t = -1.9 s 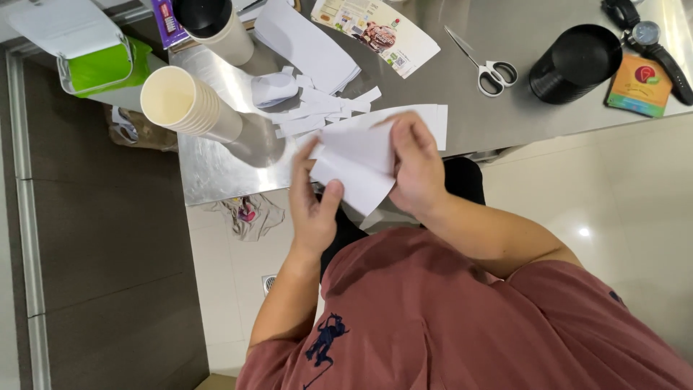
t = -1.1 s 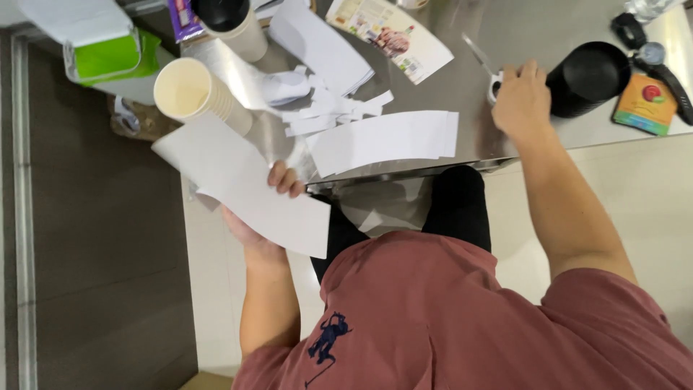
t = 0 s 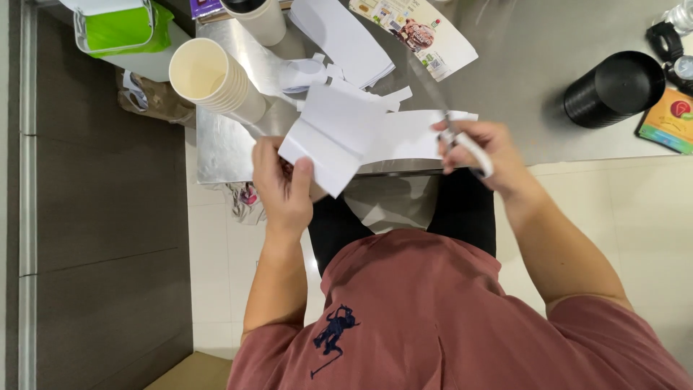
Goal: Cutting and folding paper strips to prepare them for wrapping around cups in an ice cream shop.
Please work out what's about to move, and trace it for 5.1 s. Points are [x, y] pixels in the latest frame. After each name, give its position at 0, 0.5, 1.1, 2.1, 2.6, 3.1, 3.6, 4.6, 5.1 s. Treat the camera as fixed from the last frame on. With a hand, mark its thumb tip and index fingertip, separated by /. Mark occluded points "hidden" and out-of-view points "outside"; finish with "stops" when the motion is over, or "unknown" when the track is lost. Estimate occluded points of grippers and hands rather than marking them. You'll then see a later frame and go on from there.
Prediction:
white-handled scissors: [452, 132] [394, 134] [381, 119] [362, 94] [382, 94] [539, 82] [527, 89] [535, 88] [536, 85]
curved printed paper cup sleeve: [330, 135] [329, 124] [330, 119] [328, 104] [320, 114] [338, 126] [375, 134] stops
left hand: [308, 162]/[296, 155] [311, 136]/[296, 135] [311, 128]/[295, 129] [313, 113]/[300, 118] [305, 116]/[294, 124] [305, 151]/[315, 130] [368, 153]/[392, 143] [386, 166]/[396, 151] [374, 178]/[383, 172]
right hand: [450, 153]/[441, 131] [398, 159]/[393, 133] [391, 146]/[386, 120] [368, 121]/[364, 104] [387, 114]/[382, 94] [539, 114]/[549, 92] [527, 114]/[542, 86] [531, 111]/[543, 95] [447, 34]/[468, 12]

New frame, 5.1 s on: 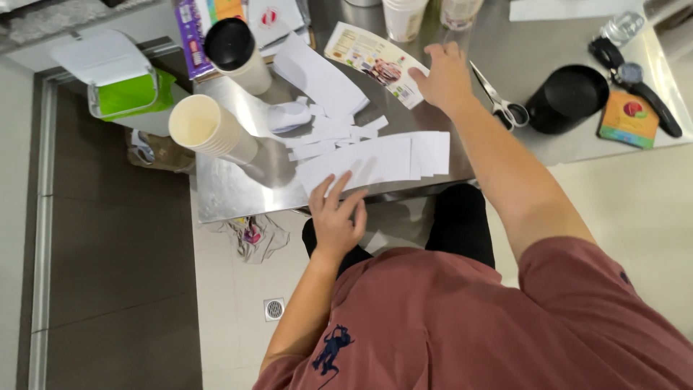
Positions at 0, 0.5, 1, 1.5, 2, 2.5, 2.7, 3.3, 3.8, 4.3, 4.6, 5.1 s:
curved printed paper cup sleeve: [379, 62] [379, 62] [374, 44] [351, 188] [348, 207] [351, 203] [358, 199] [356, 204] [358, 203] [357, 206] [349, 238] [352, 202]
left hand: [358, 199]/[365, 193] [333, 204]/[340, 199] [325, 200]/[330, 193] [296, 183]/[276, 171] [313, 202]/[305, 206] [320, 208]/[314, 209] [321, 212]/[320, 217] [321, 222]/[314, 231] [322, 220]/[315, 229] [322, 214]/[317, 227] [320, 206]/[322, 214] [349, 238]/[348, 240]
right hand: [411, 69]/[427, 49] [397, 86]/[419, 57] [420, 49]/[416, 49] [396, 169]/[391, 157] [365, 204]/[334, 195] [374, 196]/[340, 201] [373, 198]/[342, 202] [373, 211]/[338, 215] [374, 208]/[340, 212] [379, 209]/[346, 212] [340, 225]/[326, 206] [368, 163]/[366, 174]

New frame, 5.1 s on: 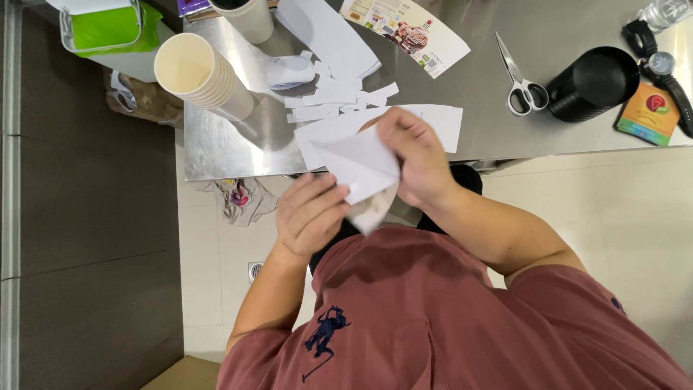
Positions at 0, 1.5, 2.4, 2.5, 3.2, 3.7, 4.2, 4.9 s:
white-handled scissors: [518, 79] [516, 71] [371, 102] [359, 99] [344, 90] [343, 95] [327, 89] [424, 52]
curved printed paper cup sleeve: [361, 168] [278, 131] [303, 110] [302, 109] [300, 111] [299, 111] [305, 113] [270, 126]
left hand: [352, 206]/[352, 208] [273, 153]/[254, 131] [290, 127]/[278, 118] [291, 125]/[277, 118] [289, 126]/[279, 129] [290, 127]/[279, 139] [298, 127]/[285, 142] [290, 144]/[267, 159]
right hand: [382, 126]/[378, 138] [517, 102]/[522, 92] [385, 125]/[375, 105] [375, 125]/[367, 103] [363, 118]/[355, 96] [366, 123]/[359, 104] [349, 117]/[345, 102] [456, 72]/[433, 53]

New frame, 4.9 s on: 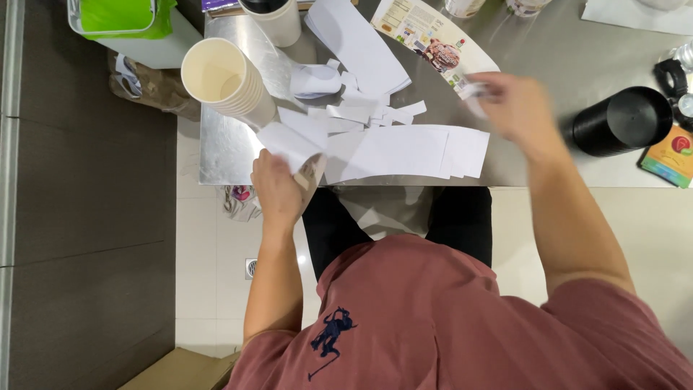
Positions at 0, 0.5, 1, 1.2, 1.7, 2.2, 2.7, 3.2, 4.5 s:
white-handled scissors: [470, 89] [552, 107] [559, 112] [559, 112] [573, 134] stops
curved printed paper cup sleeve: [295, 141] [397, 145] [390, 148] [386, 149] [385, 166] stops
curved printed paper cup sleeve: [436, 46] [436, 46] [436, 46] [436, 46] [436, 46] [436, 46] [448, 31] [404, 205] [428, 205]
left hand: [313, 161]/[288, 175] [356, 157]/[378, 148] [373, 161]/[393, 154] [375, 167]/[391, 159] [380, 183]/[391, 172] [359, 194]/[371, 187] [349, 190]/[358, 182] [352, 179]/[326, 160] [368, 219]/[360, 226]
right hand: [489, 102]/[467, 79] [525, 128]/[545, 99] [520, 129]/[542, 105] [519, 128]/[541, 105] [487, 81]/[503, 57] [453, 72]/[479, 37] [500, 52]/[497, 51] [440, 204]/[429, 186] [439, 216]/[400, 215]

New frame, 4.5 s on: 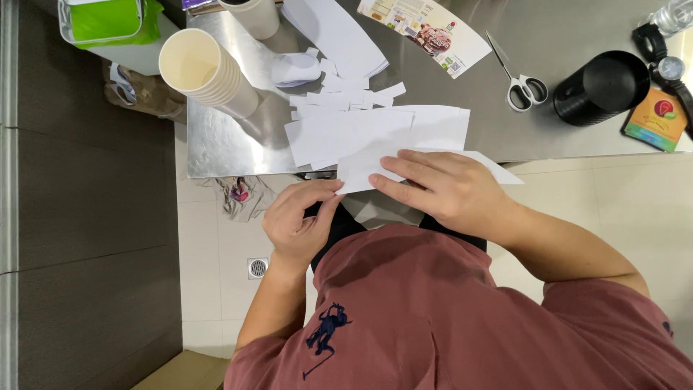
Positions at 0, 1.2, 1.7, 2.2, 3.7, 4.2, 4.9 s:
curved printed paper cup sleeve: [395, 166] [398, 174] [399, 172] [393, 171] [365, 165] [368, 172] [319, 159]
left hand: [343, 188]/[335, 195] [344, 194]/[339, 203] [345, 190]/[340, 198] [341, 184]/[338, 195] [370, 205]/[369, 211] [360, 190]/[363, 200] [312, 168]/[295, 153]
right hand: [409, 177]/[371, 179] [409, 186]/[374, 188] [411, 184]/[375, 185] [408, 182]/[375, 182] [407, 127]/[402, 140] [404, 132]/[398, 141] [488, 89]/[489, 61]

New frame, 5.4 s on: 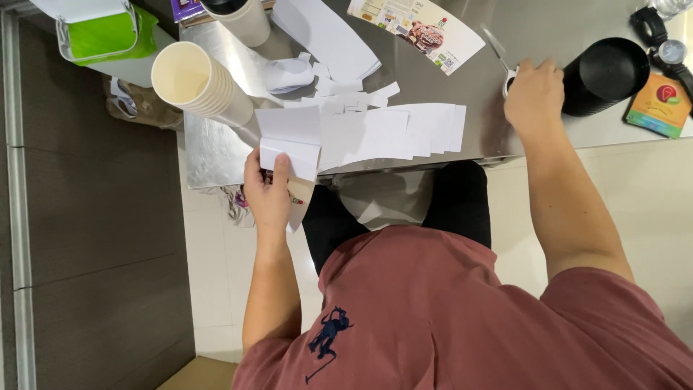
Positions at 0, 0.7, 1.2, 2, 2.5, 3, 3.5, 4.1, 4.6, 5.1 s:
white-handled scissors: [509, 71] [382, 112] [365, 104] [352, 97] [348, 91] [425, 59] [478, 72] [540, 78] [538, 59] [538, 59]
curved printed paper cup sleeve: [289, 144] [313, 118] [313, 112] [319, 112] [317, 105] [316, 108] [328, 135] stops
left hand: [281, 157]/[269, 144] [302, 121]/[287, 118] [302, 117]/[288, 113] [310, 110]/[295, 108] [311, 105]/[296, 107] [286, 132]/[292, 116] [336, 153]/[353, 138] [360, 163]/[360, 145] [333, 165]/[334, 154] [322, 169]/[328, 162]
right hand: [524, 94]/[526, 75] [392, 137]/[387, 114] [374, 128]/[368, 104] [370, 121]/[363, 100] [365, 115]/[356, 96] [425, 85]/[425, 68] [474, 85]/[470, 75] [539, 100]/[549, 90] [478, 45]/[495, 24] [478, 34]/[476, 14]

